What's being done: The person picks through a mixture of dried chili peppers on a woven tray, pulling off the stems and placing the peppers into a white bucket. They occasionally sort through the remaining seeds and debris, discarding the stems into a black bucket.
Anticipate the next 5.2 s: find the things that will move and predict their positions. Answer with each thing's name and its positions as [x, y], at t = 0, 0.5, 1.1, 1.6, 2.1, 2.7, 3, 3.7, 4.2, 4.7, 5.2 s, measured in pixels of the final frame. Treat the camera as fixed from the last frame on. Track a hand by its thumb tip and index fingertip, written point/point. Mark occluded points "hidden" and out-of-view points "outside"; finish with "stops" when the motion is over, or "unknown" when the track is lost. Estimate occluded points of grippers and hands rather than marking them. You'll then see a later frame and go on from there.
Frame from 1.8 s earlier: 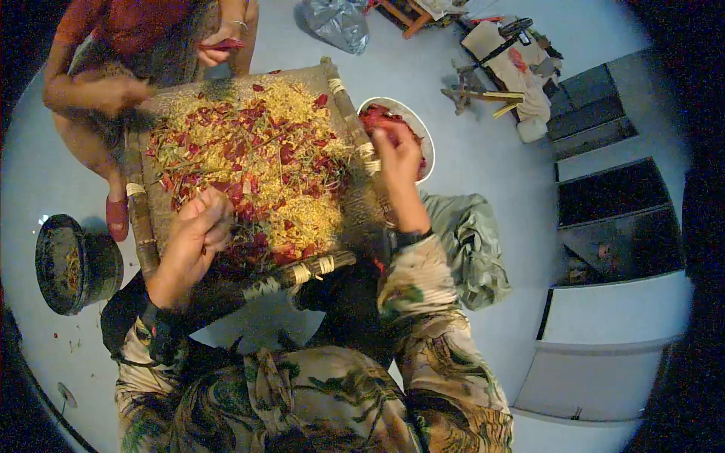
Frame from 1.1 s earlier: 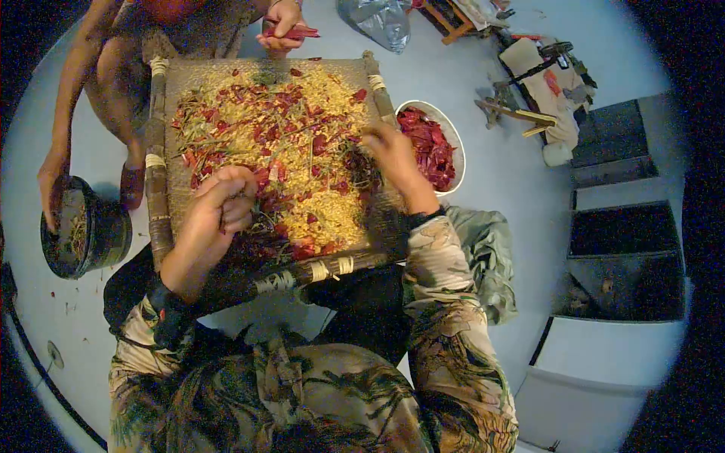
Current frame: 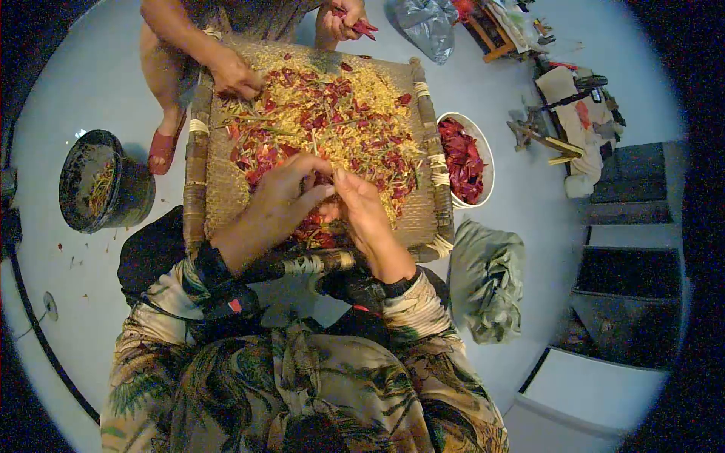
dried red chili pepper: [327, 179] [320, 184] [319, 178] [316, 182] [312, 187] [330, 173] [324, 176] [322, 197] [322, 194] [321, 186] [325, 187]
left hand: [326, 192]/[325, 173] [319, 178]/[314, 178] [313, 168]/[308, 173] [312, 177]/[312, 169] [302, 155]/[299, 163] [315, 174]/[310, 172] [321, 178]/[317, 173] [316, 208]/[311, 198] [316, 193]/[308, 193] stops
right hand: [340, 171]/[322, 182] [322, 190]/[317, 184] [317, 190]/[315, 188] [318, 188]/[313, 192] [312, 202]/[309, 195] [329, 183]/[330, 180] [330, 188]/[333, 176] [332, 208]/[332, 202] [330, 202]/[332, 189] [325, 196]/[317, 187] [322, 199]/[319, 182]

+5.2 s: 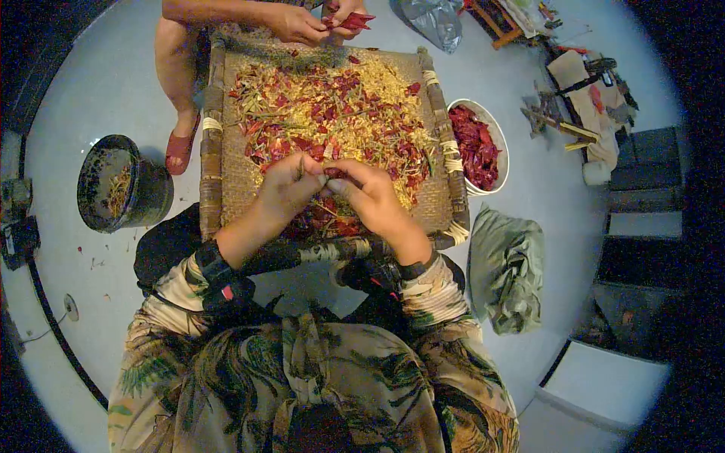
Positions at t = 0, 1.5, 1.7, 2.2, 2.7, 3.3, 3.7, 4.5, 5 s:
dried red chili pepper: [334, 173] [325, 181] [324, 175] [359, 159] [338, 151] [343, 150] [363, 160] [355, 158] [355, 164]
dried red chili pepper: hidden hidden hidden hidden hidden hidden [279, 154] [333, 155] [336, 158]
left hand: [323, 175]/[319, 179] [325, 194]/[324, 187] [327, 190]/[326, 181] [246, 161]/[246, 173] [86, 180]/[90, 174] [145, 149]/[144, 137] [276, 175]/[266, 161] [317, 164]/[318, 166] [322, 163]/[321, 155]
right hand: [331, 185]/[328, 169] [333, 194]/[329, 182] [331, 194]/[328, 183] [363, 160]/[351, 154] [343, 155]/[333, 152] [349, 151]/[340, 140] [363, 148]/[356, 142] [330, 159]/[337, 144] [346, 157]/[342, 160]

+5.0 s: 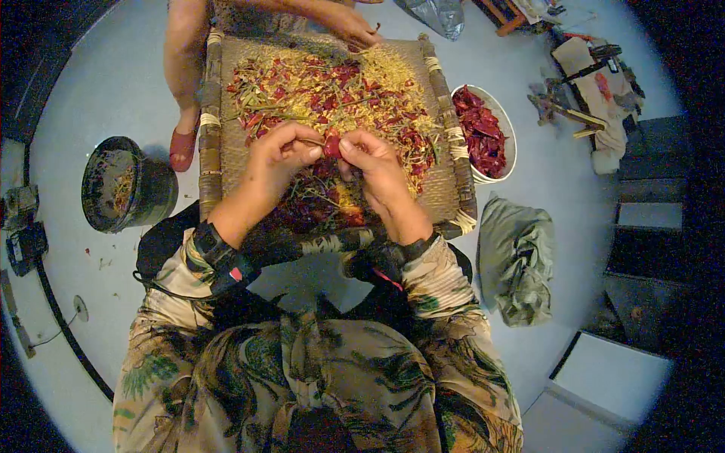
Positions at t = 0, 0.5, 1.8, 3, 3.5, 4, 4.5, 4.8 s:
dried red chili pepper: [332, 146] [320, 143] [316, 147] [324, 151] stops
left hand: [318, 151]/[317, 144] [310, 149]/[306, 143] [304, 144]/[300, 146] [314, 152]/[308, 151] [317, 155]/[311, 147] [318, 152]/[315, 153] [322, 161]/[316, 154] [319, 165]/[313, 162]
right hand: [343, 144]/[339, 148] [327, 154]/[332, 133] [324, 167]/[322, 159] [327, 164]/[324, 146] [328, 159]/[331, 156] [335, 155]/[338, 158] [336, 156]/[335, 158] [332, 165]/[333, 162]

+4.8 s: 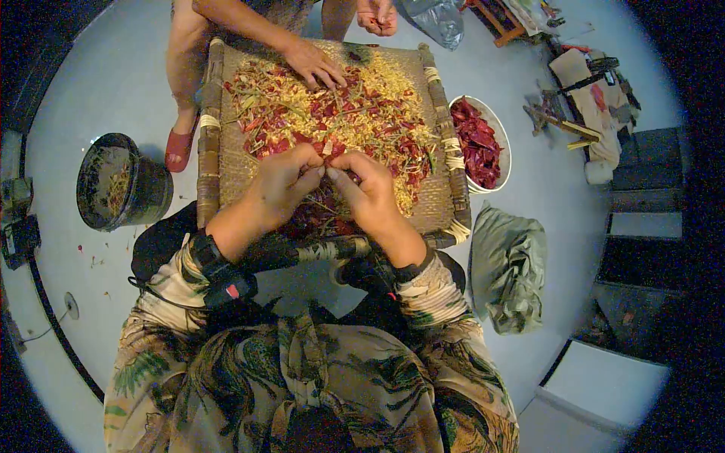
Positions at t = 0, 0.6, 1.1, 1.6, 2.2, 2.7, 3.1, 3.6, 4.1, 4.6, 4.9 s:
dried red chili pepper: [328, 160] [330, 156] [326, 160] [324, 163] [330, 162] [351, 150] [337, 153] [331, 162] [376, 144] hidden hidden
left hand: [321, 173]/[314, 169] [319, 161]/[318, 165] [318, 173]/[310, 167] [317, 170]/[312, 168] [304, 149]/[296, 150] [304, 140]/[303, 149] [318, 153]/[313, 160] [314, 163]/[313, 158] [314, 149]/[314, 152] [292, 127]/[291, 136] [306, 133]/[303, 142]
right hand: [334, 174]/[334, 170] [337, 170]/[337, 171] [330, 173]/[333, 170] [331, 172]/[332, 163] [334, 169]/[339, 162] [346, 157]/[347, 146] [342, 163]/[344, 149] [337, 171]/[336, 159] [382, 146]/[384, 140] [503, 133]/[511, 130] [471, 131]/[473, 125]

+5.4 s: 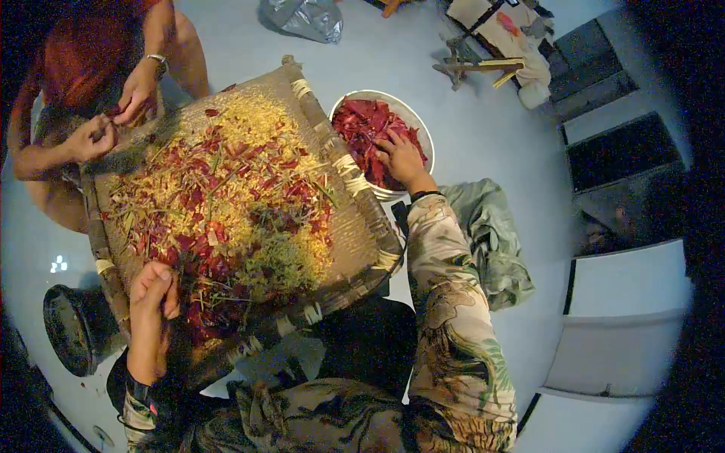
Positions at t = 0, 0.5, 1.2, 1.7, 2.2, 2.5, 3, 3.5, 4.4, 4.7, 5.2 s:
dried red chili pepper: hidden hidden hidden [393, 140] [312, 197] [206, 274] [189, 294] [194, 280] [178, 293] [203, 273] hidden
left hand: [164, 269]/[168, 279] [176, 267]/[176, 275] [192, 266]/[193, 273] [204, 275]/[208, 276] [244, 288]/[239, 285] [203, 292]/[196, 288] [174, 293]/[172, 291] [173, 284]/[170, 283] [160, 279]/[158, 281] [122, 255]/[121, 256] [108, 279]/[110, 274]
right hand: [376, 155]/[376, 141] [371, 148]/[374, 133] [344, 156]/[343, 152] [388, 141]/[385, 138] [316, 216]/[334, 203] [221, 289]/[224, 278] [182, 316]/[169, 268] [192, 288]/[197, 290] [188, 303]/[198, 299] [203, 277]/[203, 267] [384, 152]/[369, 142]

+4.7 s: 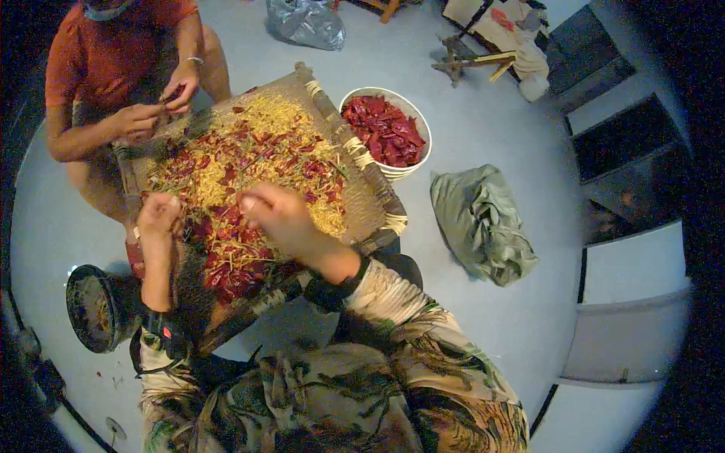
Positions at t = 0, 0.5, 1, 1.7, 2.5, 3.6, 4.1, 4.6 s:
dried red chili pepper: hidden hidden hidden [237, 215] [217, 219] [239, 197] [227, 217] [228, 201]
left hand: [174, 198]/[172, 200] [165, 206]/[167, 202] [65, 278]/[66, 273] [121, 250]/[122, 239] [204, 223]/[210, 216] [188, 220]/[195, 217] [164, 217]/[170, 214] [180, 216]/[186, 214]
right hand: [245, 206]/[244, 202] [381, 126]/[370, 121] [270, 167]/[266, 167] [236, 216]/[237, 208] [225, 210]/[226, 213] [245, 188]/[243, 189] [230, 219]/[229, 209] [229, 192]/[228, 195]

